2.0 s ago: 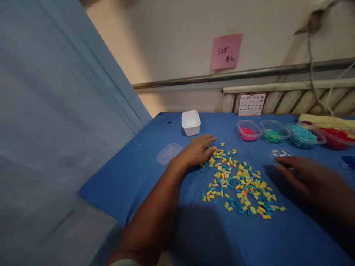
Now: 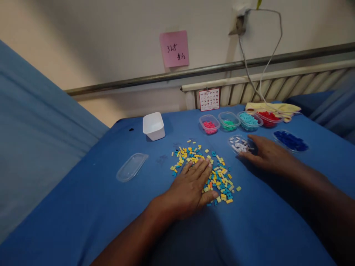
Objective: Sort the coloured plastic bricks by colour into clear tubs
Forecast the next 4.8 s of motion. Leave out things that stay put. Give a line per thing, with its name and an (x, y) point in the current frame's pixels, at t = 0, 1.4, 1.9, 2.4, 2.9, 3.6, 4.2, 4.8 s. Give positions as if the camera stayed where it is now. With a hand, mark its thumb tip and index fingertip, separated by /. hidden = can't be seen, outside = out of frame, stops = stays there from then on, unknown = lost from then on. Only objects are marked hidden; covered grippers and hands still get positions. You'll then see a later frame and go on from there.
pile of yellow and teal bricks: (205, 171) (204, 178) (205, 177) (205, 183) (206, 179) (212, 179) (216, 178) (209, 174)
left hand: (218, 196)/(215, 167) (188, 159)/(189, 151) (183, 151)/(182, 144) (209, 148)/(207, 143) (200, 158)/(197, 148) (211, 186)/(204, 162) (223, 166)/(212, 150) (234, 211)/(224, 175)

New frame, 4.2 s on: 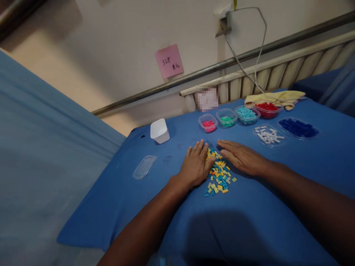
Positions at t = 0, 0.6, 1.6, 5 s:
pile of yellow and teal bricks: (215, 172) (207, 168) (205, 171) (198, 153)
left hand: (218, 160)/(210, 146) (227, 199)/(221, 168) (186, 149)/(190, 145) unknown
right hand: (221, 153)/(215, 145) (222, 153)/(215, 145) (223, 159)/(216, 149) (211, 150)/(208, 148)

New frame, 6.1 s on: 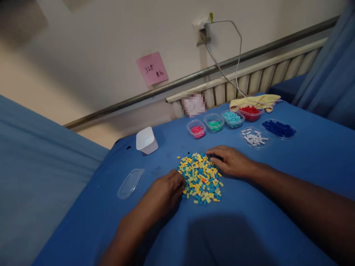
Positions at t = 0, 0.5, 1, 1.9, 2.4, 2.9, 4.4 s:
clear plastic lid: (131, 183) (131, 183) (137, 177) (141, 165) (150, 176) (147, 182) (189, 181)
clear plastic lid: hidden hidden hidden hidden (149, 182) (146, 186) (134, 186)
left hand: (183, 185)/(184, 190) (169, 166)/(169, 163) (144, 180)/(136, 171) (147, 163)/(143, 162) (152, 160)/(151, 162) (147, 159)/(142, 169) (177, 156)/(181, 163)
right hand: (211, 160)/(204, 157) (211, 169)/(208, 171) (215, 164)/(211, 164) (210, 163)/(207, 164) (203, 184)/(197, 186) (205, 181)/(200, 184) (197, 209)/(193, 184)

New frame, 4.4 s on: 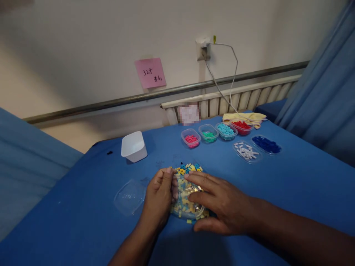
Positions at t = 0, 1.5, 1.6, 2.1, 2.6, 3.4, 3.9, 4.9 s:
pile of yellow and teal bricks: (187, 192) (193, 198) (193, 198) (193, 196) (193, 193) (192, 193) (192, 192) (193, 197)
clear plastic lid: (187, 198) (222, 163) stops
left hand: (175, 167)/(176, 176) (189, 185)/(187, 169) (188, 187)/(189, 171) (192, 193)/(190, 172) (192, 203)/(191, 173) (186, 189)/(190, 180) (191, 200)/(190, 206) (195, 194)/(198, 197)
right hand: (195, 232)/(190, 201) (195, 203)/(190, 176) (197, 210)/(189, 180) (193, 222)/(185, 183) (198, 236)/(184, 189) (198, 213)/(194, 210) (198, 211)/(197, 211) (197, 199)/(197, 198)

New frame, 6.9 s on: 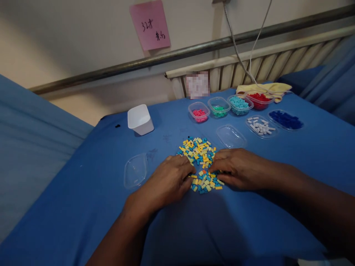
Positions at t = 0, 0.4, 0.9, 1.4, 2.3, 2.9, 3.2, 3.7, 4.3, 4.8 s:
small bunch of teal bricks: hidden hidden (211, 164) (209, 161) (210, 152) (229, 136) stops
left hand: (191, 179)/(197, 178) (191, 176)/(193, 177) (202, 176)/(209, 173) (194, 172)/(197, 172) (200, 163)/(204, 157) (197, 168)/(198, 165) (196, 166)/(199, 160) (198, 171)/(201, 164) (201, 168)/(199, 170) (200, 164)/(200, 164)
right hand: (218, 177)/(214, 179) (218, 178)/(215, 180) (217, 167)/(214, 168) (211, 169)/(208, 164) (209, 157)/(206, 152) (233, 137)/(225, 135) (213, 160)/(209, 162) (215, 169)/(210, 165) (218, 172)/(215, 170) (216, 169)/(217, 171)

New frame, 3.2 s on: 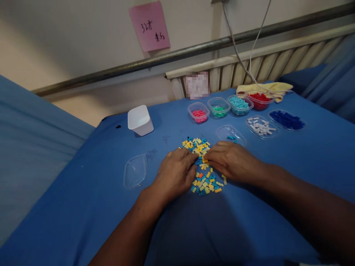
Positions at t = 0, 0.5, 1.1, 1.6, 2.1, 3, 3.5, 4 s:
left hand: (195, 167)/(199, 161) (198, 172)/(200, 165) (200, 169)/(199, 171) (199, 165)/(199, 165) (197, 162)/(197, 165) (198, 161)/(197, 165) (201, 160)/(201, 161) unknown
right hand: (212, 161)/(208, 163) (214, 171)/(209, 167) (218, 173)/(214, 171) (216, 170)/(217, 172) (212, 166)/(214, 169) (230, 141)/(224, 140) (202, 167)/(196, 162) (204, 164)/(198, 165)

